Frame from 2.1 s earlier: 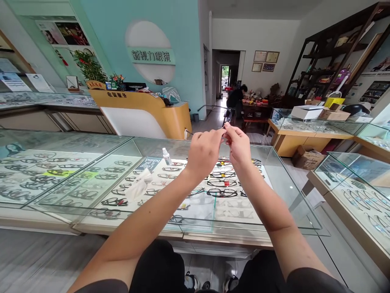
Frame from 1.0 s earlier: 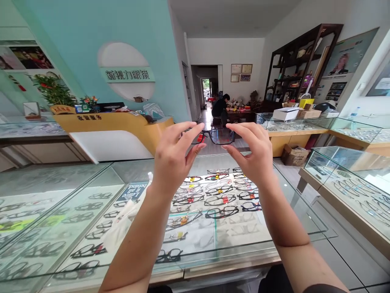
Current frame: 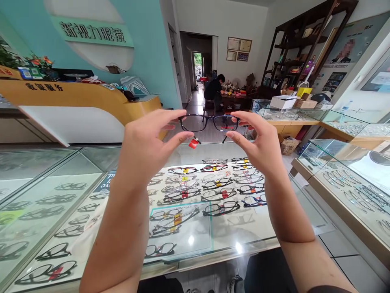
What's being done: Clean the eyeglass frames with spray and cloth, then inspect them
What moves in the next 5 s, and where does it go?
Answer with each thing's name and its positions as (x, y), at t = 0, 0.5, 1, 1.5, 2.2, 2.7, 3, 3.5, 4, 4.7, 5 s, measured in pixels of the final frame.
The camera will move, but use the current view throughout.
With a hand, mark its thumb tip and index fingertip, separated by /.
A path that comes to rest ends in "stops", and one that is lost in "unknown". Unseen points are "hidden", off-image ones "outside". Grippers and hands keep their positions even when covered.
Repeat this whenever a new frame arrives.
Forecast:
dark rectangular eyeglasses with red tag: (209, 123) (212, 116) (213, 114) (215, 115) (213, 115) (214, 114) (213, 113) (209, 114) (204, 118) (201, 117) (202, 115)
left hand: (198, 137)/(192, 115) (195, 127)/(182, 107) (200, 126)/(189, 107) (199, 127)/(189, 109) (202, 126)/(186, 109) (200, 127)/(185, 107) (198, 129)/(180, 107) (201, 127)/(180, 105) (198, 127)/(180, 106) (199, 127)/(170, 105) (197, 125)/(170, 104)
right hand: (226, 133)/(227, 116) (228, 127)/(232, 107) (232, 123)/(234, 103) (232, 122)/(236, 101) (231, 124)/(232, 105) (232, 124)/(236, 102) (233, 125)/(237, 100) (230, 128)/(233, 100) (221, 129)/(222, 110) (220, 130)/(223, 109) (232, 124)/(229, 106)

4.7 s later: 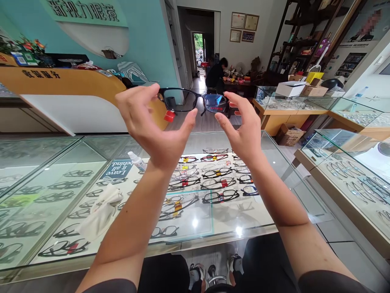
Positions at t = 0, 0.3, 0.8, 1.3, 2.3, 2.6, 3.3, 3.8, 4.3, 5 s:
dark rectangular eyeglasses with red tag: (196, 101) (197, 99) (205, 105) (214, 126) (176, 236) (189, 232) (178, 198) (184, 190) (185, 193) (185, 193)
left hand: (193, 112)/(160, 87) (191, 110)/(161, 85) (202, 118)/(178, 89) (214, 145)/(194, 108) (176, 249)/(173, 241) (194, 240)/(195, 231) (179, 191)/(178, 189) (183, 190)/(182, 189) (181, 193)/(181, 192) (184, 191)/(181, 188)
right hand: (218, 116)/(221, 92) (231, 109)/(228, 88) (240, 102)/(222, 90) (220, 127)/(219, 130) (189, 236)/(191, 235) (195, 240)/(190, 231) (226, 222)/(249, 229) (234, 217)/(250, 227) stops

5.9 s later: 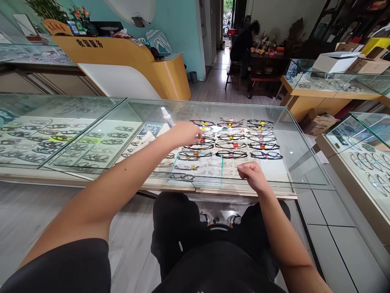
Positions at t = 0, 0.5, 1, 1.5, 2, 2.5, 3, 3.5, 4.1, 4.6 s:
black rounded eyeglasses with red tag: (206, 139) (206, 139) (203, 136) (214, 91) (230, 99) (224, 102) (223, 104) (225, 108) (223, 107) (216, 97)
left hand: (199, 142)/(199, 141) (200, 138)/(201, 139) (199, 136)/(198, 135) (214, 104)/(209, 105) (228, 115)/(225, 117) (227, 117)/(223, 121) (225, 115)/(224, 117) (226, 119)/(224, 122) (224, 115)/(222, 119) (221, 115)/(219, 114)
right hand: (237, 166)/(249, 178) (237, 165)/(249, 178) (237, 166)/(249, 178) (235, 132)/(240, 141) (227, 121)/(229, 125) (226, 123)/(231, 128) (233, 118)/(238, 124) (246, 116)/(248, 108) (239, 123)/(237, 120) (228, 127)/(230, 117)

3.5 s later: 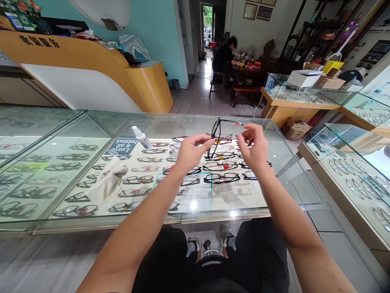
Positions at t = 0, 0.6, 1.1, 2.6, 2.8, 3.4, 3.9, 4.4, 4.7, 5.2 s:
black rounded eyeglasses with red tag: (219, 138) (215, 136) (208, 130) (243, 125) (242, 126) (219, 142) (214, 148) (231, 136) (232, 136) (240, 134)
small white spray bottle: (141, 137) (141, 137) (141, 137) hidden (160, 124) (197, 140) (200, 140) (207, 148) (192, 137) (170, 135)
left hand: (217, 141)/(214, 143) (215, 137)/(211, 139) (211, 137)/(207, 135) unknown
right hand: (239, 136)/(241, 128) (231, 143)/(229, 140) (219, 149)/(221, 137) (236, 139)/(231, 129) (236, 141)/(230, 129) (223, 154)/(212, 151) (219, 159)/(208, 158) (231, 144)/(220, 139) (232, 143)/(220, 139) (238, 141)/(229, 135)

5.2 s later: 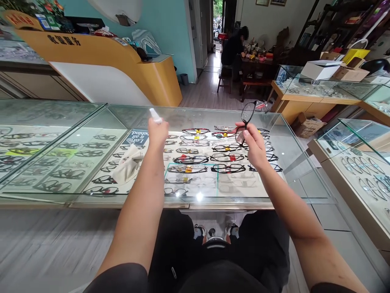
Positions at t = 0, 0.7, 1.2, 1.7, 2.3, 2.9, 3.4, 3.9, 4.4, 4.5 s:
black rounded eyeglasses with red tag: (246, 123) (246, 124) (248, 124) (248, 125) (248, 126) (218, 169) (233, 163) (237, 156) (228, 188) (224, 188)
small white spray bottle: (180, 125) (162, 124) (161, 129) stops
beige cleaning cloth: (127, 166) (127, 166) (127, 166) (76, 186) (22, 249) (167, 243) (166, 290) (189, 260) (172, 265) (175, 259)
right hand: (244, 131)/(236, 126) (244, 132)/(236, 127) (246, 132)/(238, 127) (248, 133)/(239, 126) (246, 133)/(238, 128) (224, 181)/(204, 179) (240, 173)/(219, 167) (242, 159)/(226, 158) (232, 199)/(219, 198) (228, 199)/(215, 198)

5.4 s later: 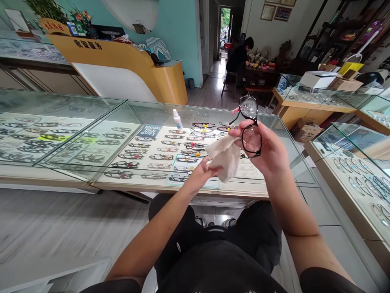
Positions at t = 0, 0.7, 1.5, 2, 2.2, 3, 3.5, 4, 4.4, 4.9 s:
black rounded eyeglasses with red tag: (250, 124) (273, 124) (293, 140) (282, 137) (269, 135) (232, 114) (229, 113) (228, 118) stops
beige cleaning cloth: (224, 156) (233, 153) (227, 159) (229, 156) (209, 163) (219, 115) (220, 113) (222, 120) (229, 113) (233, 114)
left hand: (223, 168)/(220, 157) (228, 154)/(226, 144) (210, 153)/(212, 144) (208, 148)/(224, 150) (218, 140)/(215, 137) (225, 100)/(217, 102) (223, 107)/(215, 107) (227, 109)/(222, 111) (227, 107)/(229, 115) (231, 114)/(230, 112)
right hand: (258, 122)/(239, 126) (284, 118)/(259, 131) (315, 143)/(291, 156) (289, 142)/(272, 146) (272, 138)/(258, 141) (229, 114)/(222, 122) (230, 115)/(222, 123) (227, 120)/(226, 132) (230, 118)/(225, 128) (227, 121)/(225, 133)

